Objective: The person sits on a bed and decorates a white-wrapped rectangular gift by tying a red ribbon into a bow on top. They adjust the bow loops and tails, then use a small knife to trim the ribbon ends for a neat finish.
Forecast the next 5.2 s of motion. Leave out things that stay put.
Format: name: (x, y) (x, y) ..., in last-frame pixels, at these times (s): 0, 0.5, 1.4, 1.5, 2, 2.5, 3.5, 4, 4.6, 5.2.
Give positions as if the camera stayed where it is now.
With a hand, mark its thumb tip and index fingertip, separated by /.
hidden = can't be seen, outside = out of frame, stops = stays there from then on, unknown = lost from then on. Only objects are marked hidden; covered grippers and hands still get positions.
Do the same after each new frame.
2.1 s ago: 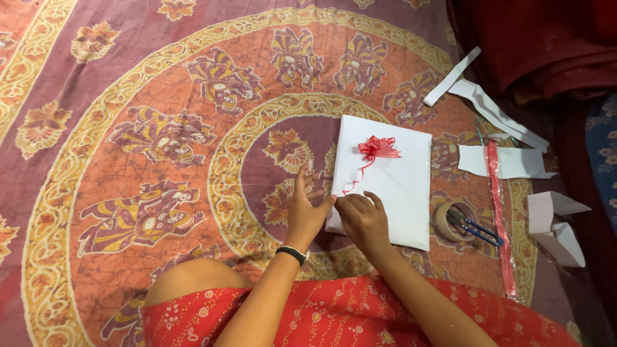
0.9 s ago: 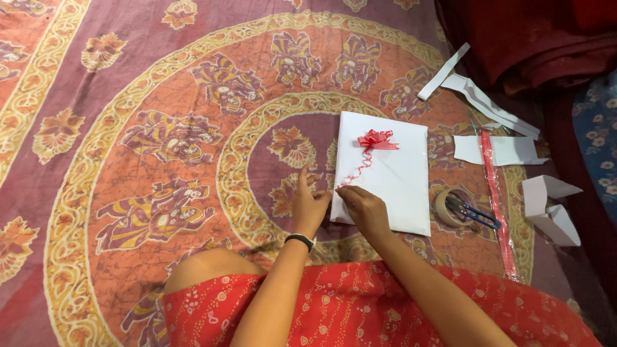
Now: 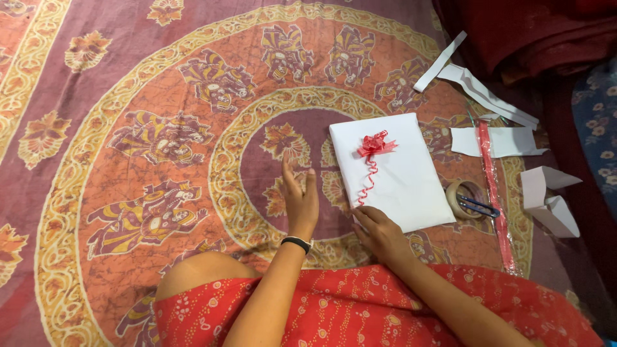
left hand: (312, 170)/(284, 154) (336, 191)/(309, 159) (348, 199)/(329, 162) (350, 201)/(331, 161) (356, 212)/(331, 160) (355, 207)/(327, 158) (356, 213)/(330, 160) (344, 180)/(313, 145) (360, 174)/(330, 130) (361, 175)/(337, 129)
right hand: (355, 224)/(352, 209) (350, 207)/(347, 199) (355, 223)/(353, 215) (357, 224)/(353, 216) (360, 227)/(355, 217) (363, 232)/(356, 220) (364, 181)/(368, 180) (357, 176)/(367, 176) (360, 183)/(367, 182) (369, 136)/(373, 124)

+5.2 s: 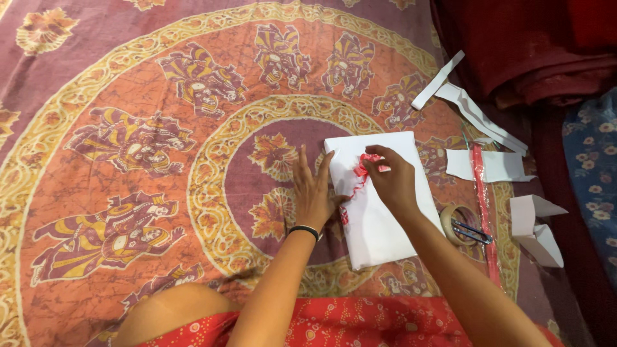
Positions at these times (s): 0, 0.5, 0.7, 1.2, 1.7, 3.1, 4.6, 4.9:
right hand: (364, 162)/(369, 149) (344, 164)/(341, 151) (343, 157)/(345, 154) (343, 162)/(345, 156) (355, 165)/(355, 164) (344, 200)/(358, 203) (403, 202)/(404, 205) (464, 207)/(491, 197)

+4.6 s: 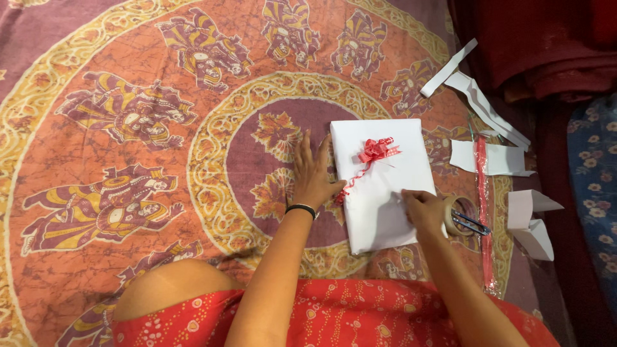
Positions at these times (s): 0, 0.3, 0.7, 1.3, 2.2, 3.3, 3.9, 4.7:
white-wrapped rectangular gift: (388, 183) (388, 183) (388, 183) (388, 183) (388, 183) (380, 182) (347, 175) (317, 160)
red ribbon bow with curly tails: (377, 150) (377, 150) (377, 150) (377, 150) (377, 150) (361, 142) (346, 137) (336, 142)
left hand: (346, 187)/(327, 135) (344, 188)/(325, 135) (342, 186)/(323, 134) (341, 187)/(321, 134) (362, 230)/(387, 200) (367, 245)/(380, 207) (317, 203)/(363, 196) (275, 135)/(228, 125)
right hand: (405, 193)/(405, 196) (466, 202)/(494, 194) (352, 187)/(371, 194) (353, 193)/(372, 198) (434, 226)/(417, 214) (429, 195)/(425, 183) (369, 208)/(414, 194) (360, 198)/(396, 176)

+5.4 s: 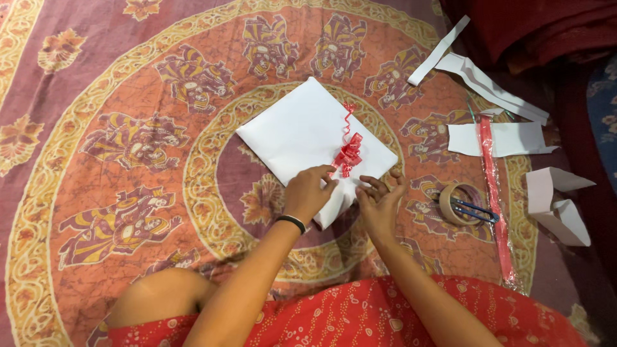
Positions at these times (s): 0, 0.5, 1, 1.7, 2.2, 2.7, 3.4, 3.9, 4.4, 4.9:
left hand: (337, 180)/(334, 170) (328, 186)/(323, 181) (333, 225)/(327, 219) (320, 234)/(318, 230) (315, 235)/(315, 231) (315, 240)/(313, 234) (321, 226)/(321, 222) (320, 230)/(320, 224) (311, 216)/(310, 213) (301, 227)/(301, 218)
right hand: (358, 191)/(388, 171) (359, 186)/(384, 172) (346, 195)/(374, 178) (363, 170)/(360, 171) (352, 168)/(355, 174) (352, 171)/(355, 176) (351, 191)/(349, 191) (360, 190)/(360, 193) (369, 189)/(368, 191) (382, 185)/(380, 186)

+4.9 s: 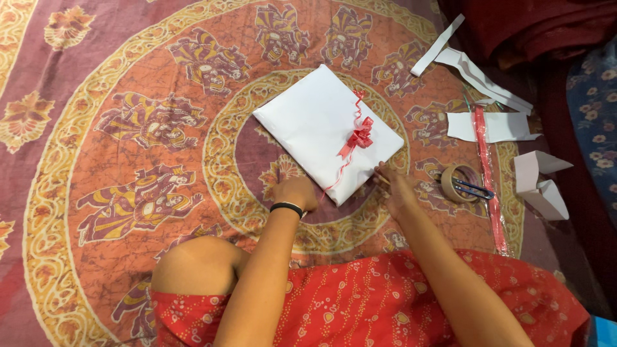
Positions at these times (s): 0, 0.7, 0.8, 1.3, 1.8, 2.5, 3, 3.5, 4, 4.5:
left hand: (304, 206)/(303, 198) (340, 226)/(338, 223) (339, 227)/(336, 223) (331, 226)/(324, 222) (330, 216)/(324, 210) (333, 206)/(331, 202) (339, 209)/(333, 204) (334, 212)/(329, 206) (323, 181)/(327, 170) (335, 184)/(342, 172)
right hand: (381, 165)/(379, 167) (364, 169)/(363, 172) (364, 169)/(364, 172) (369, 148)/(373, 154) (359, 177)/(364, 184) (362, 176)/(369, 187) (356, 175)/(358, 178) (352, 174)/(353, 173) (348, 173)/(371, 173) (352, 174)/(376, 178)

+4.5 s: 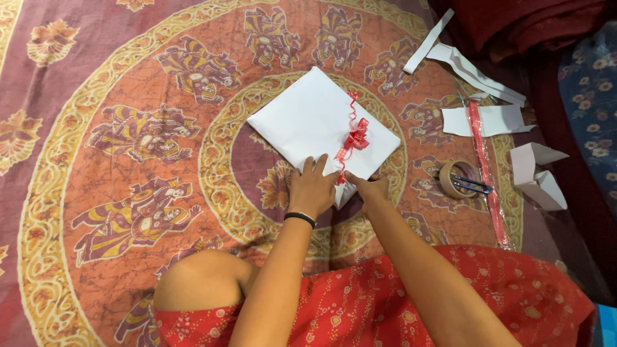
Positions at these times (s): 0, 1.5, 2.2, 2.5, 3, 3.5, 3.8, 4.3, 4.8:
white-wrapped rectangular gift: (324, 134) (357, 126) (331, 180) (326, 184) stops
red ribbon bow with curly tails: (356, 137) (371, 98) (316, 150) (332, 146) (341, 142) (331, 148) (326, 150) (319, 152) (309, 157)
left hand: (330, 187)/(336, 175) (277, 132)/(237, 122) (288, 145)/(282, 144) (328, 138)/(320, 107) (337, 133)/(338, 133) (345, 125)/(351, 121) (349, 119)/(354, 114) (330, 108)/(331, 102) (272, 139)/(273, 132)
right hand: (347, 175)/(372, 178) (429, 110)/(418, 93) (365, 138)/(368, 129) (363, 130)/(365, 127) (406, 127)/(399, 133) (349, 140)/(349, 124) (344, 126)/(346, 119) (380, 105)/(379, 98) (415, 84)/(414, 77)

